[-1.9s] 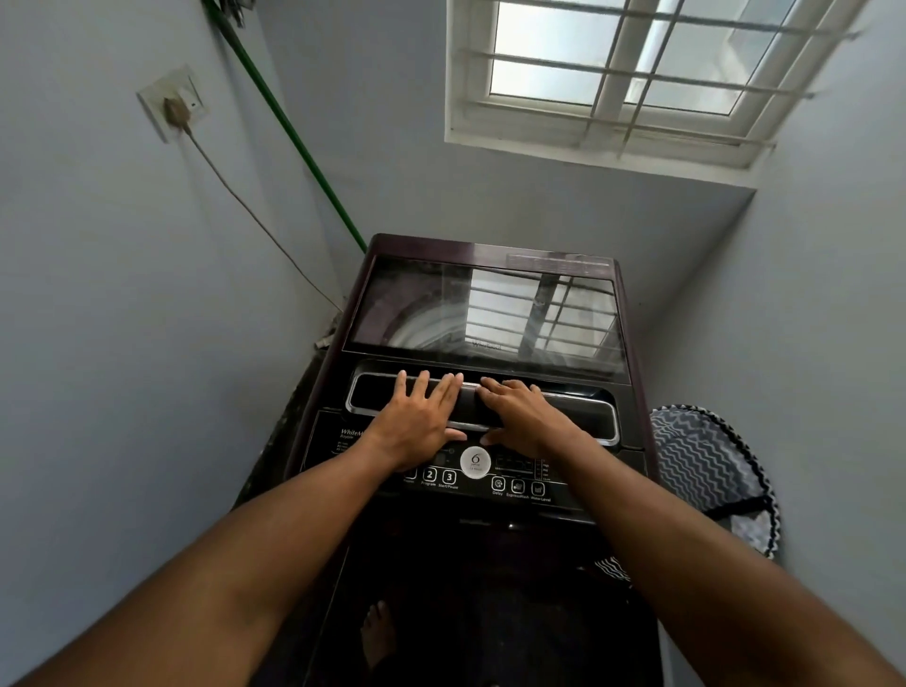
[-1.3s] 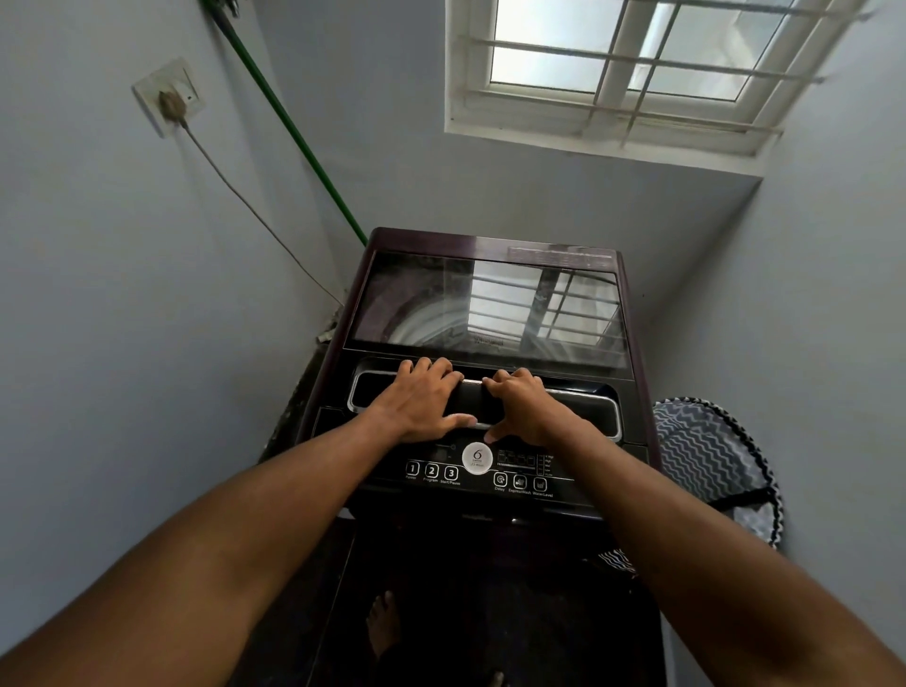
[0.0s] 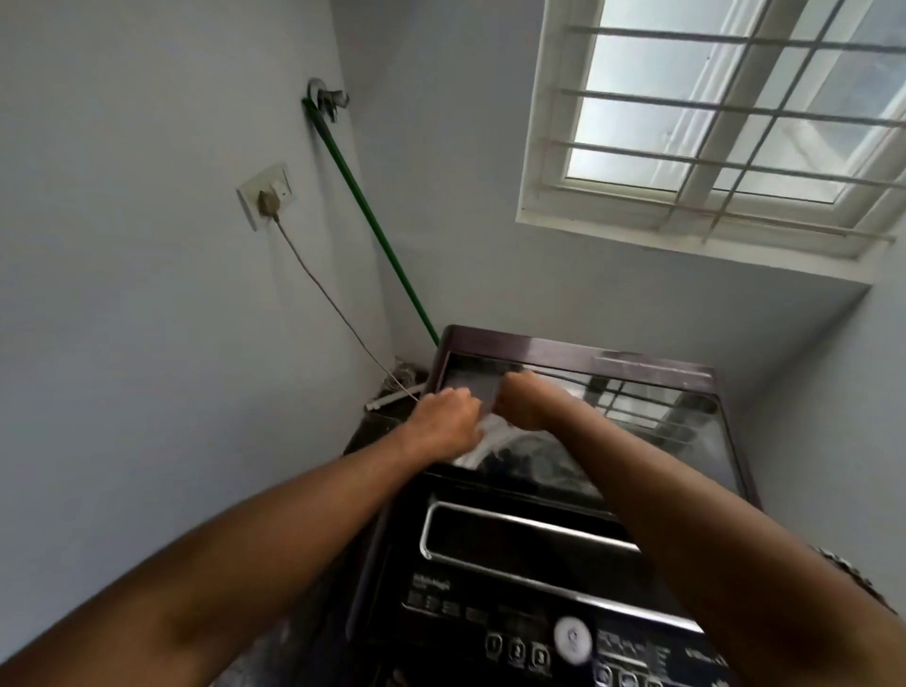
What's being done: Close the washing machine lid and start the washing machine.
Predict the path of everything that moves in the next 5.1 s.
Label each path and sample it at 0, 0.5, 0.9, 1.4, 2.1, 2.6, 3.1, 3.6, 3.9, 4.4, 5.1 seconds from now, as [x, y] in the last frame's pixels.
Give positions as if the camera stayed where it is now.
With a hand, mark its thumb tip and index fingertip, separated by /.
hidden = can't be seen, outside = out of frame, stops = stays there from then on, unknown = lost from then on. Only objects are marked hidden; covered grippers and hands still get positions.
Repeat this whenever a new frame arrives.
left hand: [487, 423]/[480, 412] [335, 245]/[319, 217] [247, 219]/[249, 194] [228, 205]/[246, 190] [257, 209]/[270, 173] [253, 200]/[263, 174] [314, 199]/[308, 180] [410, 224]/[408, 208] [488, 278]/[487, 258] [544, 400]/[543, 380] [494, 595]/[496, 551]
right hand: [494, 403]/[505, 411] [349, 232]/[361, 223] [296, 208]/[303, 201] [290, 224]/[294, 209] [271, 206]/[278, 199] [300, 198]/[295, 189] [350, 189]/[347, 188] [447, 226]/[442, 222] [519, 264]/[515, 257] [581, 362]/[578, 359] [540, 553]/[541, 539]

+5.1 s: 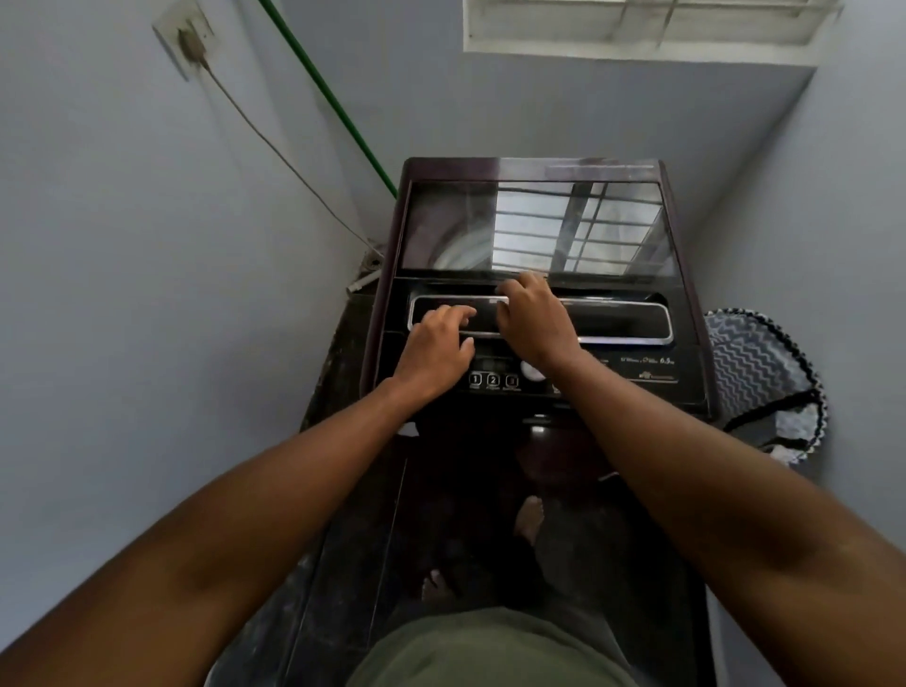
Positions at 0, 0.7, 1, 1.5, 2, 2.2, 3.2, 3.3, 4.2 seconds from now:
left hand: [472, 339]/[470, 310] [472, 396]/[467, 342] [467, 384]/[470, 343] [465, 383]/[469, 343] [470, 396]/[470, 343] [471, 397]/[474, 344] [491, 398]/[489, 338] stops
right hand: [504, 301]/[505, 296] [491, 418]/[478, 369] [477, 393]/[479, 381] [474, 406]/[469, 375] [490, 441]/[478, 374] [488, 438]/[478, 374] [509, 430]/[500, 372] [507, 431]/[499, 372] [501, 430]/[499, 372]

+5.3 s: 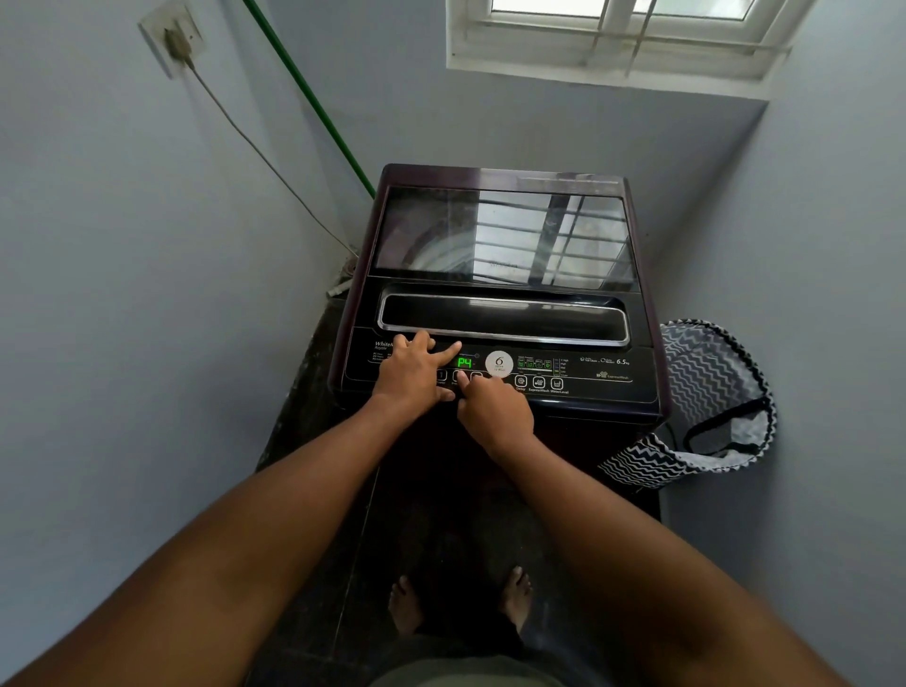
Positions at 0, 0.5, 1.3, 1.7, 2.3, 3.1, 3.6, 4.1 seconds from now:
left hand: [456, 392]/[458, 338] [452, 390]/[457, 339] [451, 388]/[455, 340] [455, 391]/[456, 339] [446, 389]/[457, 340] [479, 399]/[467, 338] [477, 387]/[471, 341] [472, 388]/[470, 344]
right hand: [463, 390]/[464, 380] [446, 395]/[460, 384] [445, 391]/[462, 386] [464, 407]/[461, 368] [441, 387]/[458, 374] [470, 400]/[478, 376] [467, 396]/[479, 388] [472, 391]/[480, 384]

